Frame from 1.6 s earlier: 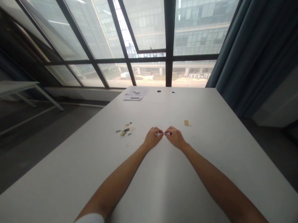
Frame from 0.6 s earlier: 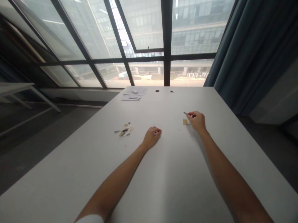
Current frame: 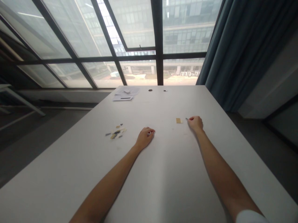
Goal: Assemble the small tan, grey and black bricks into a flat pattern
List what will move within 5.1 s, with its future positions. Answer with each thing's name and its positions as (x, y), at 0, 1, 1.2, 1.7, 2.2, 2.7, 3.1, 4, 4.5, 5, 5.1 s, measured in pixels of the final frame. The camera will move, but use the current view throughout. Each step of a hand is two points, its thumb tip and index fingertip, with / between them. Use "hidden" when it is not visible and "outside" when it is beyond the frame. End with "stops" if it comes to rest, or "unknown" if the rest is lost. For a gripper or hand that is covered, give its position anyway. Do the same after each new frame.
right hand: (189, 121)/(189, 121) (186, 121)/(185, 121) (186, 121)/(184, 121) (185, 121)/(184, 121) (185, 121)/(184, 121) (185, 123)/(184, 122) (184, 123)/(183, 121) (184, 123)/(184, 122) (170, 120)/(168, 119) (160, 132)/(159, 133) (160, 132)/(159, 133)

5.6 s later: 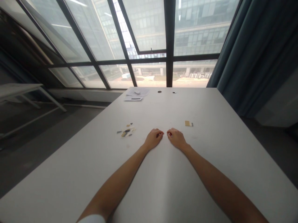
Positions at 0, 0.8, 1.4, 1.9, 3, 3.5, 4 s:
left hand: (162, 134)/(164, 135) (162, 134)/(164, 135) (162, 135)/(165, 135) (143, 123)/(144, 121) (124, 132)/(116, 133) (123, 130)/(118, 130) (157, 134)/(156, 131)

